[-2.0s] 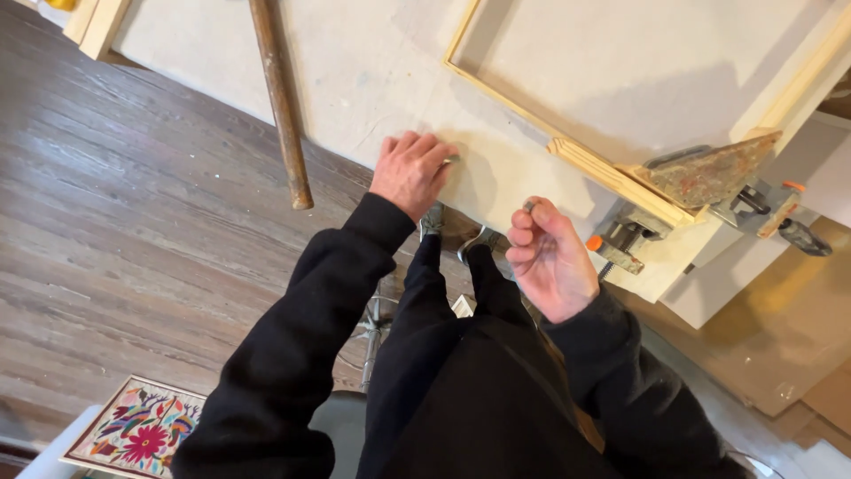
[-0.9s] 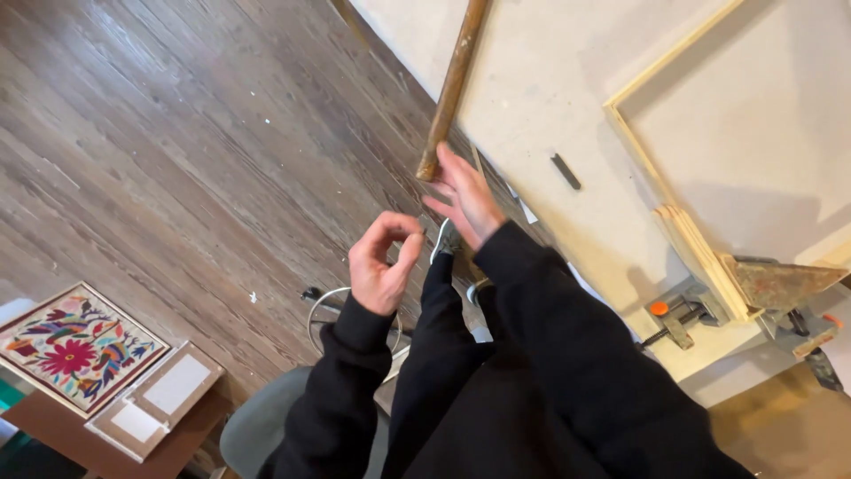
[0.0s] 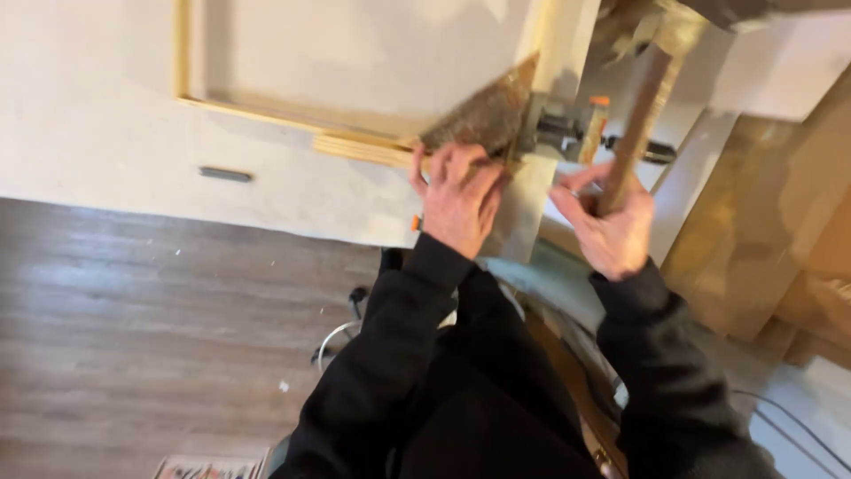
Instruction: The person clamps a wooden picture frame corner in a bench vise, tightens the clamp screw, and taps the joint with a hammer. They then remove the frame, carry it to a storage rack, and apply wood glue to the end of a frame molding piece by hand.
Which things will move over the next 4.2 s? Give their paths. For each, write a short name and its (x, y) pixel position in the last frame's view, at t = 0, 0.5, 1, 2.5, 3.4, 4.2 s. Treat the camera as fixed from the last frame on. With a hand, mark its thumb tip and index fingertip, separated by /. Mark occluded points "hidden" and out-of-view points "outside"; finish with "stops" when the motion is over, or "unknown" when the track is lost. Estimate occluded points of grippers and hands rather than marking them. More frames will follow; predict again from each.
wooden-handled hammer: (649, 106) (549, 96) (550, 105) (585, 212) (564, 214) (564, 210)
small nail: (408, 219) (515, 152) (515, 152) hidden hidden hidden
left hand: (499, 191)/(500, 177) (513, 162)/(510, 157) (511, 162)/(507, 158) stops
right hand: (556, 191)/(572, 186) (524, 152)/(551, 154) (525, 153)/(552, 152) (594, 272)/(605, 243) (586, 275)/(594, 235) (586, 273)/(594, 231)

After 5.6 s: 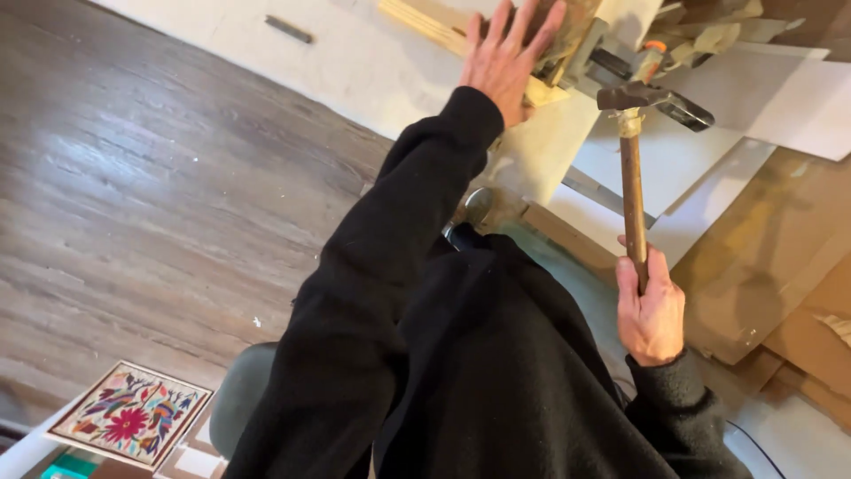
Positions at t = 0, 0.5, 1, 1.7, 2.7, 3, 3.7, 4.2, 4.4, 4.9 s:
wooden-handled hammer: (632, 180) (595, 167) (625, 169) (606, 160) (580, 160) (630, 134) outside outside stops
black clamp screw handle: (683, 110) (683, 110) (683, 110) (683, 110) (683, 110) (683, 110) (683, 110) (692, 119) (680, 116) (703, 111)
black clamp screw handle: hidden hidden hidden hidden hidden hidden (455, 220) (443, 212) (436, 209) (443, 219)
left hand: (527, 113)/(556, 7) (522, 114)/(553, 7) (525, 105)/(550, 10) (522, 105)/(549, 3) (518, 112)/(547, 5) (521, 130)/(532, 20) (345, 260)/(339, 258) (472, 213)/(450, 216) (460, 198)/(441, 214) (470, 222)/(453, 238)
right hand: (625, 262)/(628, 239) (597, 239)/(601, 223) (604, 242)/(610, 227) (606, 231)/(610, 218) (606, 227)/(610, 213) (623, 227)/(615, 209) (172, 78)/(189, 55) (661, 153)/(684, 156) (655, 137)/(683, 144) (681, 113)/(682, 124)

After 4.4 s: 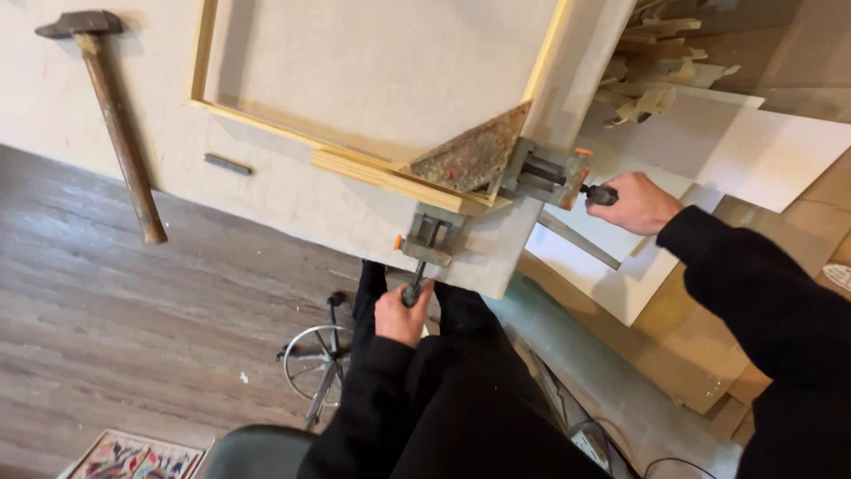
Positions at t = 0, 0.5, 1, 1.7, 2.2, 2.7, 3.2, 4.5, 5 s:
rectangular wooden picture frame: (383, 60) (383, 60) (383, 60) (383, 60) (383, 60) (383, 60) (383, 60) (415, 434) (678, 275)
mottled triangular slab: (475, 154) (475, 154) (475, 154) (475, 154) (475, 154) (457, 162) (498, 74) stops
black clamp screw handle: (606, 196) (620, 199) (616, 199) (615, 210) (628, 220) stops
black clamp screw handle: (411, 293) (418, 305) (410, 306) (407, 317) (413, 313) (420, 307) stops
left hand: (430, 285)/(416, 299) (441, 310)/(428, 325) (414, 314)/(406, 304) (416, 319)/(396, 315) (433, 258)/(381, 234) (410, 203)/(352, 163) (210, 114)/(184, 69) (9, 129)/outside (156, 169)/outside
right hand: (589, 211)/(614, 214) (605, 199)/(609, 203) (637, 193)/(618, 211) (627, 195)/(617, 217) (590, 192)/(614, 146) (486, 188)/(451, 132) (484, 74)/(494, 8) unknown

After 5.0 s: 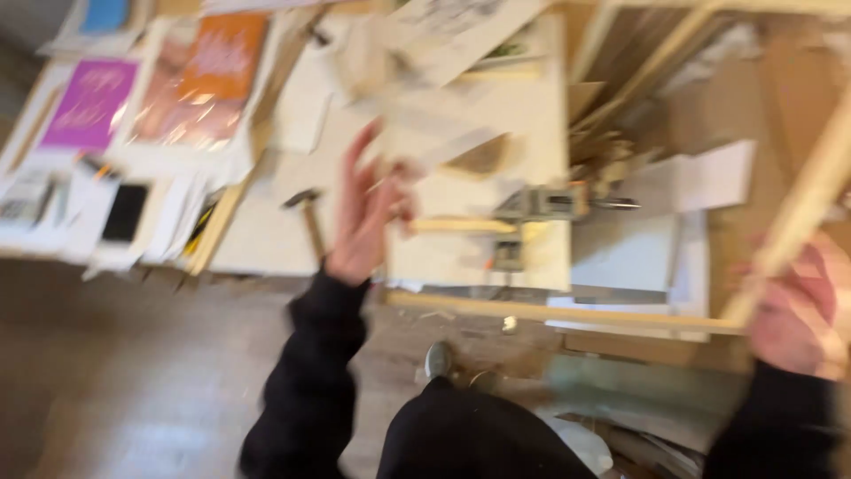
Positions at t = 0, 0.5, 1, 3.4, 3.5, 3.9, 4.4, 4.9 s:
rectangular wooden picture frame: (598, 160) (595, 203) (849, 268) hidden hidden hidden hidden hidden
yellow and black utility knife: (199, 226) (199, 226) (199, 226) (199, 226) (199, 226) (199, 226) (372, 292) (720, 324)
left hand: (391, 180)/(369, 123) (412, 185)/(409, 153) (551, 231)/(564, 223) (341, 276)/(339, 282) (291, 266)/(289, 267) (295, 246)/(286, 247) (388, 318)/(387, 299) (619, 331)/(629, 296)
right hand: (730, 284)/(742, 246) (744, 355)/(777, 308) outside unknown

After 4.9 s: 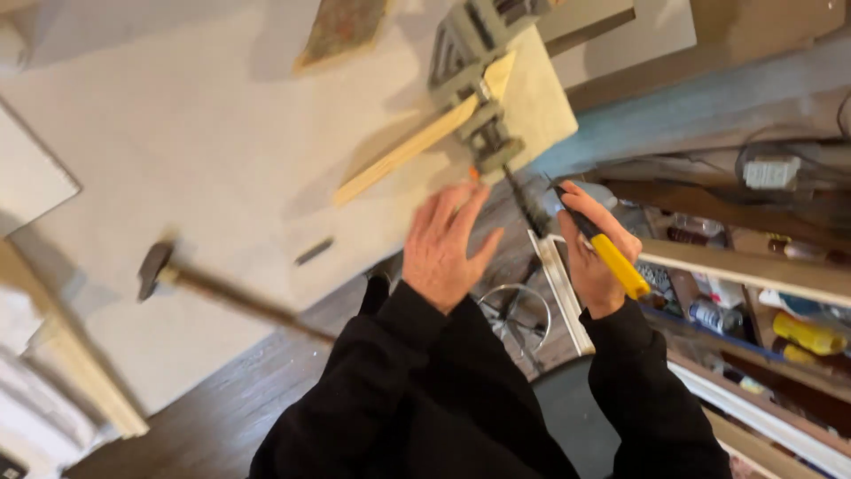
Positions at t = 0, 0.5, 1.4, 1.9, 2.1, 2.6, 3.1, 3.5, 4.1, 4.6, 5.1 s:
yellow and black utility knife: (601, 243) (565, 94) (542, 103) (572, 94) (579, 100) (559, 83) (584, 103) (630, 109) (336, 388) (210, 395) (175, 402)
left hand: (501, 245)/(487, 196) (479, 140)/(471, 103) (472, 136)/(465, 98) (470, 140)/(465, 99) (472, 138)/(467, 99) (473, 136)/(467, 100) (473, 139)/(469, 102) (496, 172)/(475, 128) (319, 425)/(338, 418) (187, 390)/(163, 391) (130, 468)/(141, 449)
right hand: (551, 223)/(556, 202) (527, 96)/(522, 76) (519, 107)/(497, 77) (524, 102)/(504, 78) (530, 106)/(510, 79) (537, 106)/(506, 78) (528, 102)/(514, 78) (569, 134)/(553, 129) (369, 348)/(371, 355) (246, 364)/(245, 368) (208, 368)/(207, 372)

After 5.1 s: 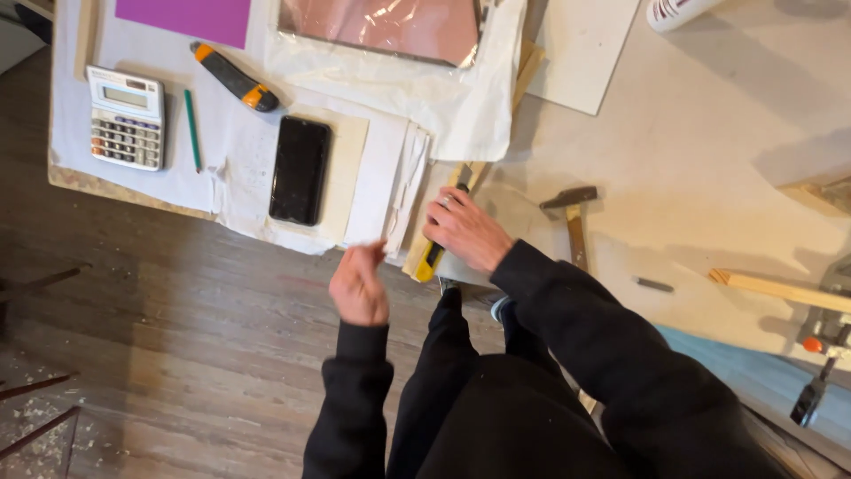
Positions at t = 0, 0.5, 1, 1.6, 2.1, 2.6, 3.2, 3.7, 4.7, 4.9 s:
yellow and black utility knife: (440, 237) (403, 217) stops
white glue bottle: (678, 12) (678, 12) (678, 12) (693, 24) outside outside outside outside outside outside
L-shaped wooden molding piece: (465, 184) (465, 184) (517, 186) (446, 261) (380, 458) outside outside outside outside outside
left hand: (374, 245)/(387, 239) (470, 253)/(465, 231) (490, 221)/(486, 186) (415, 264)/(425, 233) (421, 351)/(407, 360) (448, 364)/(416, 382) (480, 416)/(438, 423) (486, 428)/(440, 428) (490, 441)/(443, 439) (491, 448)/(443, 442)
right hand: (444, 229)/(440, 230) (505, 247)/(489, 237) (770, 7)/(662, 1) (753, 1)/outside outside (793, 377)/(791, 317) outside outside outside outside

